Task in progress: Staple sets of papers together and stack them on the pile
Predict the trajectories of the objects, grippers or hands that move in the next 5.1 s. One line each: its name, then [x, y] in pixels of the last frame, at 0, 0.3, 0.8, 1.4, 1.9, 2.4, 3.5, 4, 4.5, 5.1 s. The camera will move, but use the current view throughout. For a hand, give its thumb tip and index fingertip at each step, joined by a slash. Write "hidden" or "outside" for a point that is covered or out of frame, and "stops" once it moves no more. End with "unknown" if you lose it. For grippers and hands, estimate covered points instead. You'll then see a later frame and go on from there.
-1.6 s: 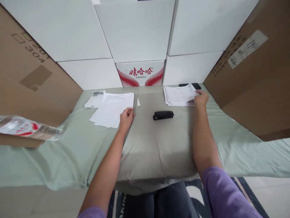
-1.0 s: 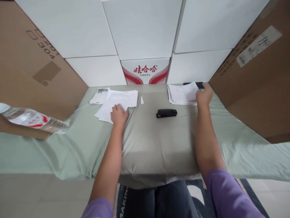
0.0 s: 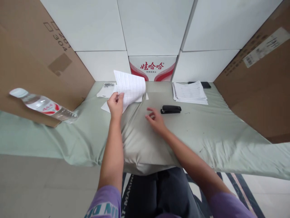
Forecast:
set of printed white papers: [130, 87] [147, 113] [151, 109] [166, 100] [157, 102] [145, 102] [148, 105] [147, 100] [150, 104] [159, 116]
left hand: [122, 93]/[122, 98] [133, 98]/[136, 102] [126, 102]/[126, 102] [123, 96]/[123, 93] [146, 107]/[142, 96] [135, 100]/[135, 102] [136, 104]/[130, 104] [132, 97]/[132, 97] [133, 96]/[132, 99] [144, 100]/[145, 105]
right hand: [146, 115]/[147, 109] [156, 107]/[154, 107] [160, 104]/[160, 103] [177, 100]/[169, 99] [166, 102]/[166, 102] [168, 101]/[166, 105] [174, 101]/[174, 104] [161, 104]/[164, 99] [169, 101]/[165, 107] [176, 111]/[171, 111]

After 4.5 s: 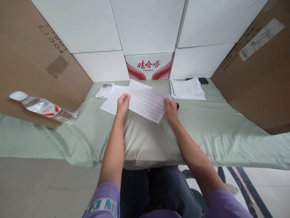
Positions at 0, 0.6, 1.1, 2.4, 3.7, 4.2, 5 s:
black stapler: [177, 105] [177, 105] [177, 105] [177, 105] [164, 106] [165, 106] [173, 106]
set of printed white papers: [147, 101] [157, 112] [159, 111] [165, 127] stops
left hand: [130, 94]/[130, 98] [141, 98]/[143, 103] [150, 106]/[150, 106] [153, 115]/[153, 115] stops
right hand: [166, 97]/[163, 104] [173, 107]/[168, 108] [175, 110]/[173, 111] [191, 109]/[192, 109] [164, 92]/[163, 94] [164, 93]/[163, 94] [160, 96]/[160, 96]

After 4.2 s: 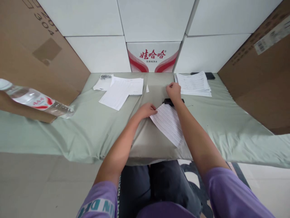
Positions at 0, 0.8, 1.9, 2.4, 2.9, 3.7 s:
black stapler: [170, 102] [179, 102] [179, 101] [179, 102] [172, 102] [170, 101]
set of printed white papers: [167, 124] [167, 124] [169, 124] [168, 124] [169, 124] [150, 108]
left hand: [156, 113]/[156, 112] [158, 113]/[156, 112] [171, 89]/[164, 90] [162, 102]/[161, 104] [162, 106]/[161, 107] [140, 94]/[140, 89]
right hand: [169, 87]/[167, 88] [164, 90]/[164, 91] [160, 94]/[158, 94] [163, 90]/[162, 92] [174, 78]/[174, 84] [173, 97]/[174, 100]

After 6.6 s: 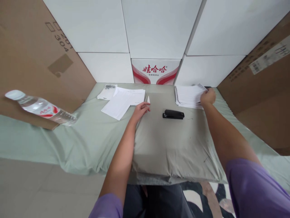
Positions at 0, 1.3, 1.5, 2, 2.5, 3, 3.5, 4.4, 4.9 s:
left hand: [149, 107]/[150, 105] [124, 105]/[125, 102] [124, 105]/[124, 101] [132, 108]/[120, 102] [131, 108]/[124, 105] [128, 96]/[133, 91] [126, 94]/[129, 94] [127, 96]/[131, 94] [128, 96]/[132, 94]
right hand: [207, 93]/[206, 90] [149, 119]/[149, 117] [150, 119]/[149, 117] [149, 119]/[149, 117] [149, 119]/[148, 117] [148, 118]/[147, 116] stops

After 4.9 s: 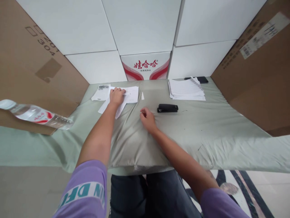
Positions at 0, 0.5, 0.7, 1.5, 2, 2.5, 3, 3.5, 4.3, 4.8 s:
set of printed white papers: [127, 94] [127, 94] [126, 95] [129, 106] [136, 110] [135, 110] [137, 107] [137, 106] [139, 107] [136, 118]
left hand: [122, 95]/[126, 92] [122, 95]/[125, 94] [123, 95]/[125, 94] [114, 104]/[113, 99] [124, 110]/[123, 110] [119, 107]/[122, 109] [125, 108]/[126, 109] [121, 107]/[125, 110] [123, 106]/[125, 113] unknown
right hand: [142, 114]/[140, 113] [142, 114]/[140, 112] [142, 114]/[140, 113] [146, 109]/[149, 103] [147, 110]/[145, 110] [147, 109]/[146, 110] [148, 108]/[146, 107] [152, 105]/[150, 105] [154, 104]/[151, 105] [145, 115]/[145, 99]

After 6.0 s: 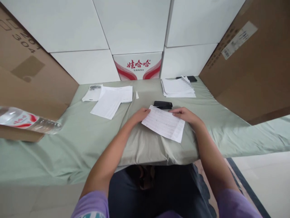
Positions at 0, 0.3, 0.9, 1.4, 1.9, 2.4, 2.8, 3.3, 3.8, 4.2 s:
set of printed white papers: [164, 124] [166, 124] [161, 125] [158, 110] [160, 109] [160, 108] [161, 112] [164, 124] [167, 121] [170, 123]
left hand: [153, 112]/[151, 115] [152, 113]/[149, 117] [148, 108]/[148, 109] [145, 106]/[146, 103] [142, 105]/[146, 109] [143, 104]/[148, 105] [147, 106]/[148, 105] [151, 115]/[150, 118] [152, 117]/[151, 117] [154, 118]/[152, 118]
right hand: [172, 116]/[168, 113] [174, 116]/[171, 114] [173, 113]/[170, 108] [170, 113]/[169, 111] [173, 110]/[169, 110] [171, 112]/[167, 110] [173, 109]/[170, 110] [178, 117]/[176, 116] [182, 115]/[181, 114] [185, 115]/[184, 114]

